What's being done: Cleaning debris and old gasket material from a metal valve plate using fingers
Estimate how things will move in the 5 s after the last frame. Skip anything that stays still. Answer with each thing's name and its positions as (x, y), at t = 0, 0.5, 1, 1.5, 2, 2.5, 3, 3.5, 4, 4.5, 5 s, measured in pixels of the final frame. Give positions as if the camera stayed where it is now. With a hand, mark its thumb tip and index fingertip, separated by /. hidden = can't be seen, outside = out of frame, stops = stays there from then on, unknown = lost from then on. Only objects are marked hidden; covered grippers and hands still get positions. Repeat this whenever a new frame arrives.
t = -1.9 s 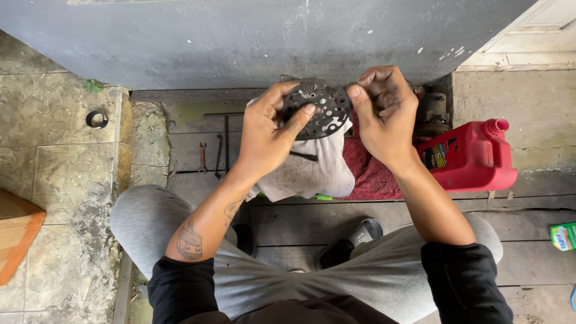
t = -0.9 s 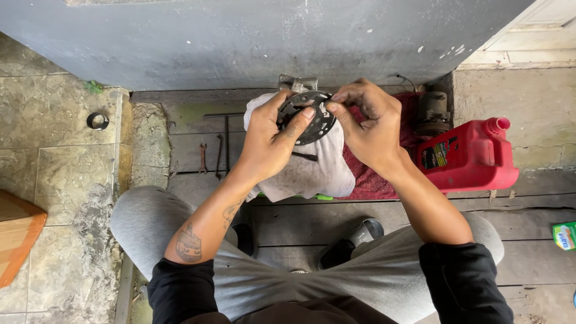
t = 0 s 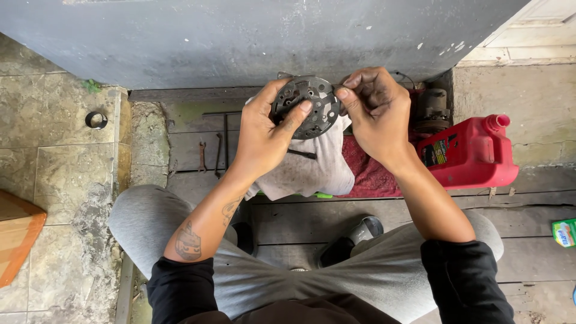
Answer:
round perforated metal valve plate: (306, 107) (309, 113) (306, 109) (306, 106) (312, 110) (310, 114) (306, 107) (304, 101) (310, 110) (314, 117) (311, 119)
left hand: (310, 104)/(307, 88) (307, 108)/(313, 94) (310, 101)/(307, 76) (308, 102)/(302, 68) (312, 107)/(312, 80) (315, 117)/(309, 84) (308, 114)/(301, 82) (298, 101)/(294, 77) (302, 108)/(309, 84) (310, 119)/(315, 100) (306, 117)/(304, 96)
right hand: (341, 88)/(349, 90) (334, 94)/(343, 93) (320, 105)/(330, 100) (343, 87)/(350, 88) (344, 89)/(351, 86) (326, 107)/(335, 101) (331, 100)/(340, 96) (344, 81)/(349, 81) (325, 96)/(334, 95) (319, 105)/(330, 98) (326, 110)/(336, 103)

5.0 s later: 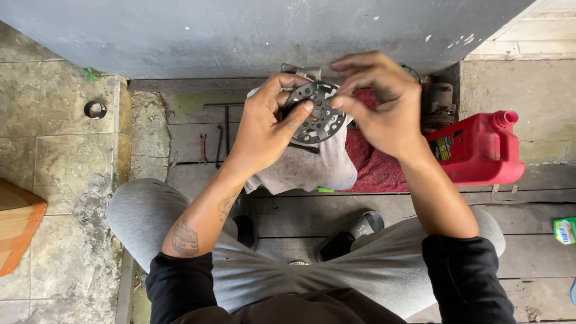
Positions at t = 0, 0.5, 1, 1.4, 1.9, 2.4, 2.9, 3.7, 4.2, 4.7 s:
round perforated metal valve plate: (315, 112) (313, 99) (311, 104) (308, 94) (300, 86) (302, 82) (303, 80) (327, 97) (337, 87) (321, 107)
small dark gasket fragment: hidden hidden (332, 83) (356, 66) (333, 106) (317, 136) (304, 159) stops
left hand: (310, 109)/(308, 87) (305, 104)/(298, 78) (310, 112)/(312, 75) (302, 97)/(299, 60) (295, 90)/(288, 56) (291, 87)/(284, 54) (291, 87)/(281, 56) (309, 102)/(315, 90) (316, 104)/(321, 78) (339, 125)/(324, 77)
right hand: (331, 102)/(342, 95) (344, 80)/(355, 74) (330, 84)/(342, 82) (360, 73)/(366, 64) (338, 115)/(334, 104) (306, 161)/(298, 155) (301, 154)/(301, 151) (353, 106)/(358, 106) (376, 97)/(371, 98) (346, 115)/(353, 89)

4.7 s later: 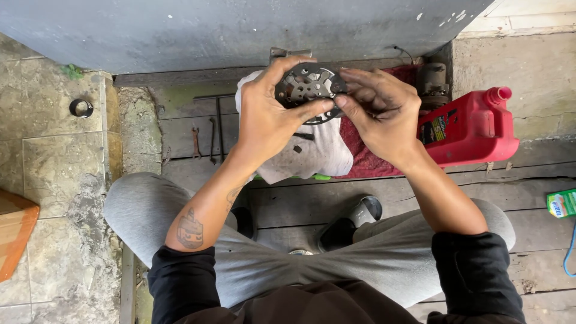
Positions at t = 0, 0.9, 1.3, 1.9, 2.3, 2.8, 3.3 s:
round perforated metal valve plate: (312, 93) (314, 96) (320, 93) (324, 82) (396, 32) (408, 53) (394, 73)
left hand: (331, 110)/(313, 60) (329, 101)/(317, 67) (304, 102)/(320, 54) (295, 71)/(310, 56) (288, 65)/(287, 70) (280, 72)/(277, 46) (267, 79)/(264, 64)
right hand: (338, 99)/(344, 72) (338, 102)/(345, 74) (348, 96)/(353, 69) (349, 85)/(353, 56) (420, 40)/(430, 15) (426, 54)/(425, 45) (407, 77)/(408, 68)

